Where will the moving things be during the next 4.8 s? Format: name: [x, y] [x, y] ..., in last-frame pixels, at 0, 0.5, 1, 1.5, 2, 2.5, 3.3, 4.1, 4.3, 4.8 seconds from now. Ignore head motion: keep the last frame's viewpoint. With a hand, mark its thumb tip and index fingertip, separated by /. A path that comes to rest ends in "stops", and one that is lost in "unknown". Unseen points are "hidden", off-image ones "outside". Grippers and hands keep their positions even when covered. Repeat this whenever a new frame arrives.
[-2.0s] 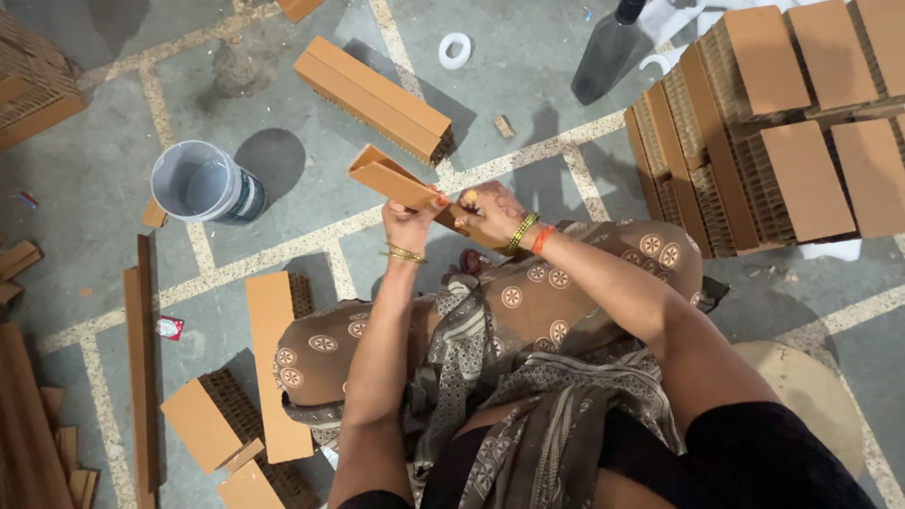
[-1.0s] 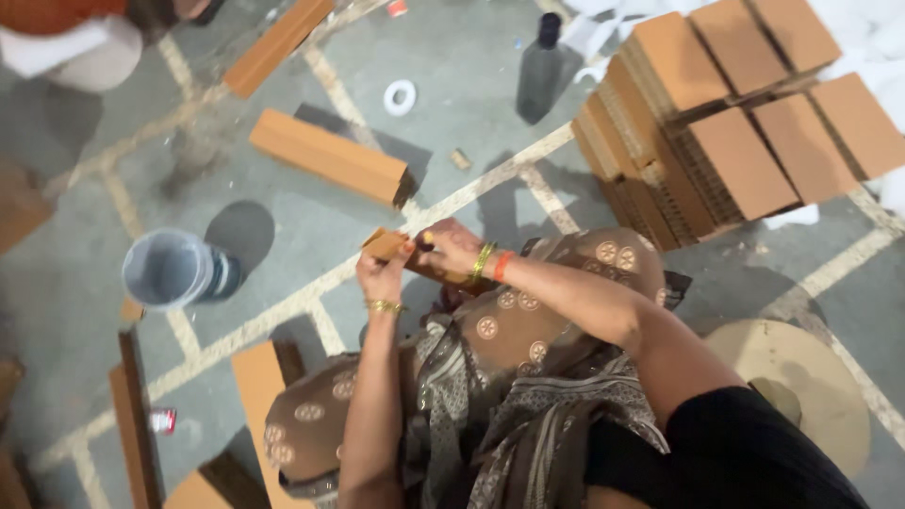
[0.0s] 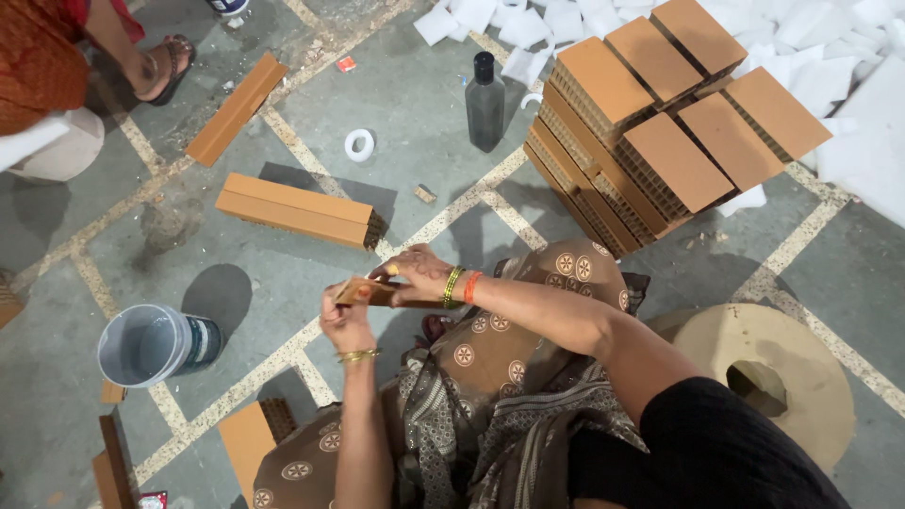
long folded cardboard edge strip: [389, 294] [329, 287] [336, 291] [278, 297] [271, 271] [241, 344] [250, 336] [305, 302] [309, 301] [325, 308]
left hand: [356, 288]/[348, 287] [325, 289]/[315, 275] [369, 289]/[358, 280] [324, 291]/[317, 278] [359, 289]/[356, 280] [318, 315]/[303, 300] [340, 305]/[321, 301] [360, 299]/[348, 297] [363, 294]/[349, 288] [348, 302]/[334, 299]
right hand: [392, 301]/[381, 275] [399, 299]/[388, 275] [403, 307]/[389, 273] [411, 296]/[395, 270] [404, 305]/[395, 280] [404, 306]/[369, 252] [394, 286]/[388, 277] [391, 313]/[385, 294] [393, 301]/[391, 290] [390, 310]/[387, 295]

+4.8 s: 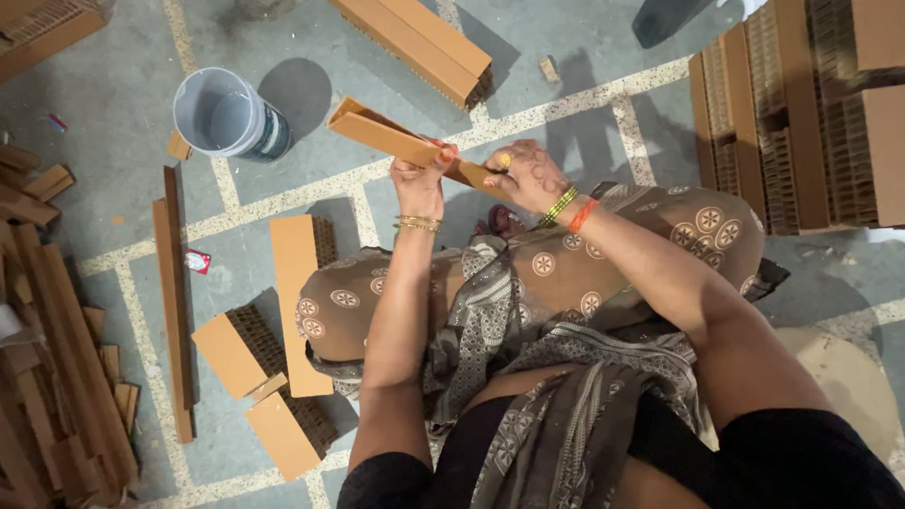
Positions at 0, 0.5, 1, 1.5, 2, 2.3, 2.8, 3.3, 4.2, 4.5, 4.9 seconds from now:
long folded cardboard edge strip: [421, 151] [434, 157] [458, 147] [408, 159] [345, 153] [346, 145] [351, 126] [333, 132] [322, 128] [280, 138] [324, 151]
long honeycomb cardboard block: [417, 38] [417, 38] [417, 38] [417, 38] [417, 38] [417, 38] [398, 12] [438, 47] [450, 69] [442, 117] [447, 142]
left hand: [449, 155]/[434, 146] [404, 145]/[383, 128] [446, 149]/[418, 119] [365, 127]/[344, 122] [315, 141]/[282, 138] [337, 125]/[308, 123] [349, 117]/[317, 109] [325, 124]/[292, 120] [308, 118]/[275, 118] [250, 129]/[225, 133] [245, 144]/[235, 149]
right hand: [485, 183]/[489, 167] [496, 190]/[491, 157] [493, 179]/[495, 151] [514, 197]/[508, 138] [482, 153]/[479, 94] [462, 124]/[464, 61] [441, 95]/[449, 31] [496, 92]/[494, 71] [500, 107]/[500, 95] [529, 150]/[497, 101] [525, 141]/[507, 87]

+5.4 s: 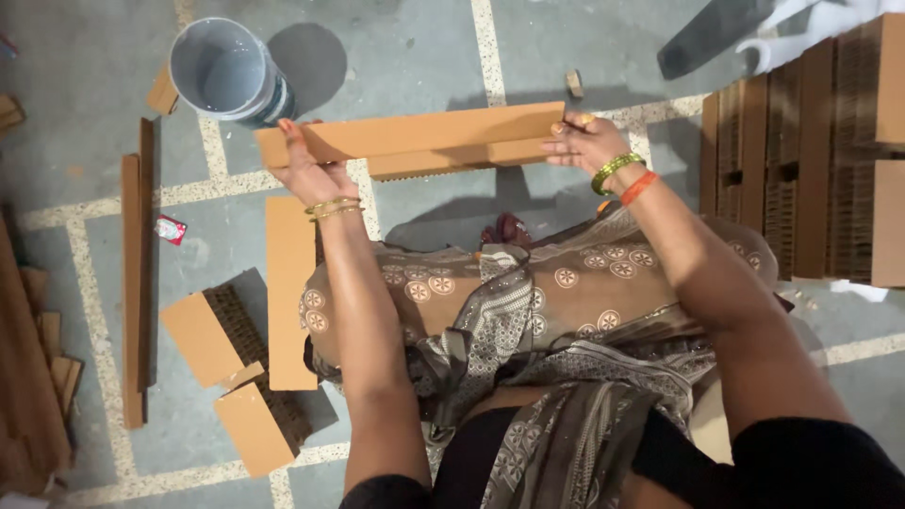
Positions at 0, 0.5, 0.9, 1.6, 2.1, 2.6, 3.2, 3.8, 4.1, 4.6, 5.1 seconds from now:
long folded cardboard edge strip: [413, 134] [445, 112] [485, 83] [480, 108] [469, 120] [464, 126] [481, 157] [494, 169] [490, 167] [483, 170] [482, 176]
long honeycomb cardboard block: [460, 158] [460, 158] [460, 158] [460, 158] [460, 158] [470, 148] [483, 178] [497, 189] [496, 183] [491, 191] [490, 193]
left hand: [290, 124]/[275, 129] [316, 128]/[296, 126] [350, 123]/[347, 118] [374, 113]/[371, 119] [382, 126]/[366, 118] [373, 141]/[358, 133] [403, 170]/[386, 143] [412, 204]/[422, 160] [427, 195]/[438, 161] [462, 218]/[477, 162] [463, 202]/[478, 163]
right hand: [561, 129]/[559, 118] [595, 109]/[594, 93] [630, 80]/[634, 63] [589, 101]/[594, 98] [567, 109]/[568, 110] [551, 126]/[555, 101] [577, 152]/[575, 147] [564, 150]/[566, 157] [598, 176]/[615, 180] [581, 213]/[580, 207] [579, 224]/[580, 220]

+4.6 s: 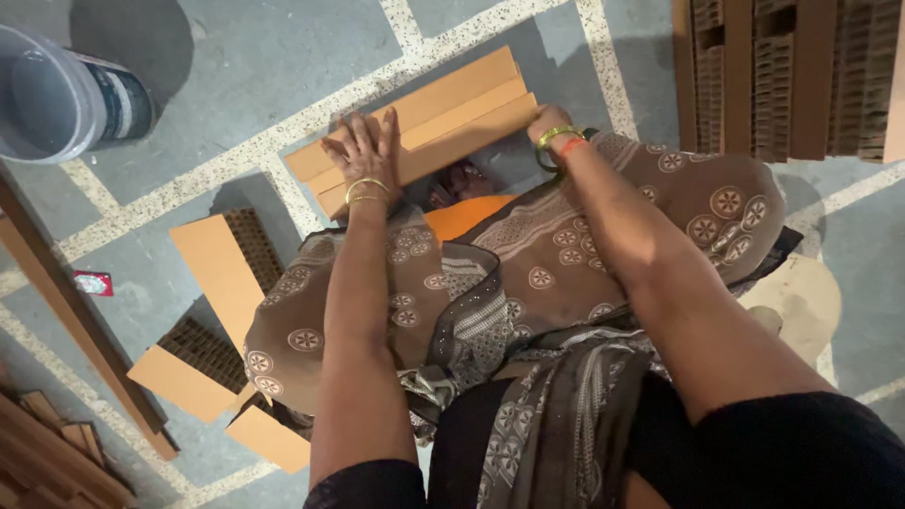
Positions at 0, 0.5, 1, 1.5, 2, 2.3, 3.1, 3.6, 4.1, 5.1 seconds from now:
long honeycomb cardboard block: [419, 139] [419, 138] [413, 139] [410, 141] [403, 143] [398, 144] [407, 142] [407, 133] [414, 143] [403, 134]
left hand: [393, 186]/[387, 113] [390, 164]/[391, 111] [382, 163]/[393, 111] [379, 157]/[390, 112] [377, 163]/[391, 113] [361, 159]/[371, 109] [357, 155]/[347, 113] [421, 160]/[399, 95] [397, 159]/[396, 97] [326, 165]/[303, 118]
right hand: [534, 124]/[532, 115] [535, 136]/[536, 129] [532, 154]/[532, 142] [522, 143]/[530, 130] [482, 160]/[447, 83] [483, 145]/[451, 87] [471, 145]/[454, 78] [427, 137]/[412, 92] [450, 131]/[426, 80] [475, 125]/[463, 63]

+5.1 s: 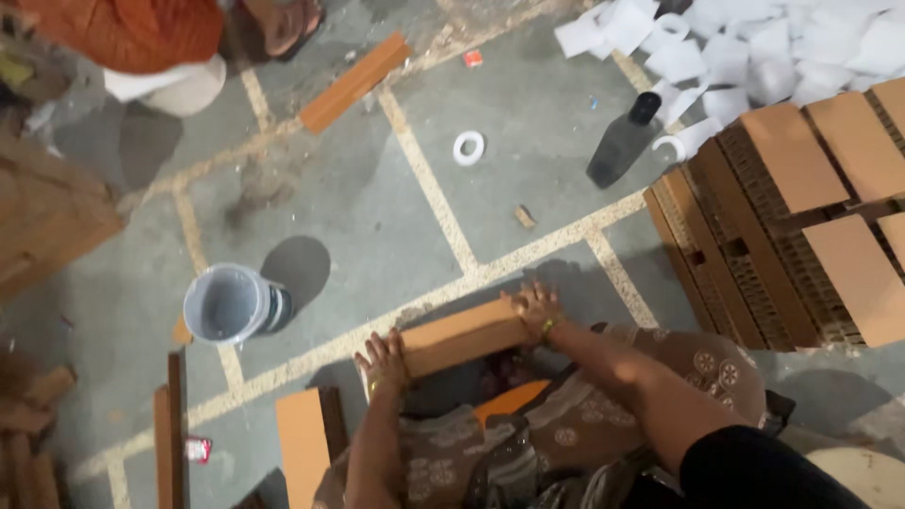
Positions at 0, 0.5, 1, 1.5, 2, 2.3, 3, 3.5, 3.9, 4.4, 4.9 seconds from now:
left hand: [402, 364]/[391, 330] [401, 337]/[394, 335] [400, 332]/[392, 329] [464, 320]/[460, 313] [436, 323]/[425, 319] [373, 341]/[372, 347] [425, 328]/[415, 310] [470, 323]/[464, 311] [393, 332]/[377, 330] [372, 336]/[374, 343] [368, 332]/[370, 346]
right hand: [517, 335]/[505, 292] [507, 296]/[510, 290] [511, 291]/[518, 292] [463, 319]/[462, 311] [481, 309]/[480, 292] [525, 284]/[533, 277] [483, 306]/[473, 288] [470, 319]/[469, 309] [504, 296]/[507, 275] [525, 283]/[532, 280] [531, 272]/[538, 285]

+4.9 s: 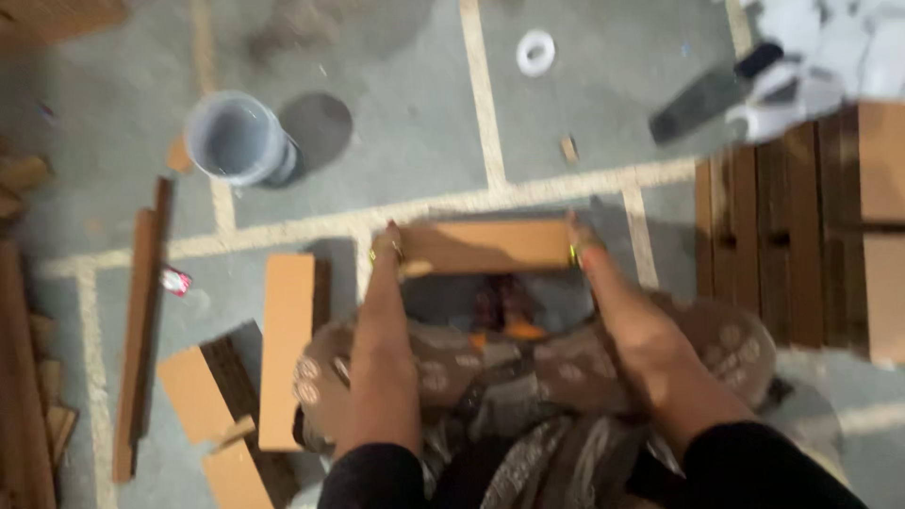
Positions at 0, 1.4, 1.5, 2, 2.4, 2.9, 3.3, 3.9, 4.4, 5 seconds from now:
long folded cardboard edge strip: [484, 240] [473, 246] [473, 251] [478, 265] stops
long honeycomb cardboard block: [484, 250] [472, 229] [472, 233] [476, 249] stops
left hand: [382, 213]/[379, 229] [390, 207]/[384, 213] [391, 212]/[384, 220] [473, 233]/[463, 213] [472, 235]/[464, 220] [394, 225]/[379, 220] [392, 232]/[388, 230] [474, 243]/[469, 224] [473, 248]/[467, 226] [387, 234]/[381, 237]
right hand: [567, 203]/[565, 221] [533, 199]/[542, 185] [533, 202]/[541, 191] [471, 221]/[470, 198] [473, 227]/[471, 208] [536, 211]/[545, 190] [540, 215]/[545, 200] [476, 236]/[470, 215] [474, 237]/[470, 216] [540, 217]/[548, 200]

